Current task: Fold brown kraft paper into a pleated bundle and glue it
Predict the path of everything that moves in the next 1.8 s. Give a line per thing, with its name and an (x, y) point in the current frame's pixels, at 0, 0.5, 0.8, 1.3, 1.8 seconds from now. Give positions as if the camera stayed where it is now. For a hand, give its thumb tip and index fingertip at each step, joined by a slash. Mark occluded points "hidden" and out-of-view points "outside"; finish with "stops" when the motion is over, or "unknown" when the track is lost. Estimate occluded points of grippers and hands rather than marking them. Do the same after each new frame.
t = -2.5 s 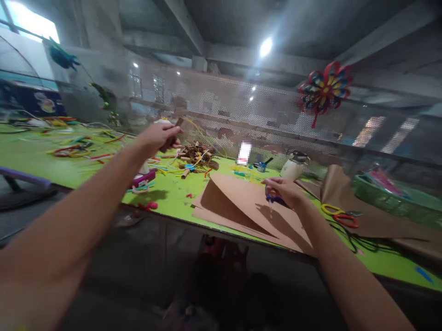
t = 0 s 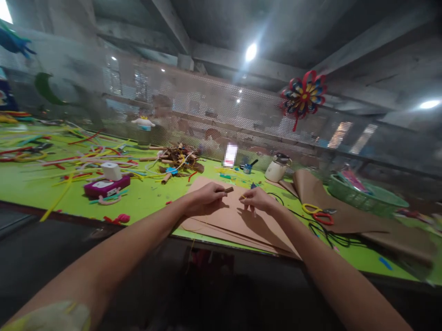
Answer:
small folded brown kraft paper bundle: (228, 190) (226, 197) stops
thin yellow string: (239, 194) (254, 200) (273, 192) (258, 190) (250, 211)
right hand: (240, 202)/(240, 204) (281, 202)/(280, 204) (317, 189)/(317, 191) unknown

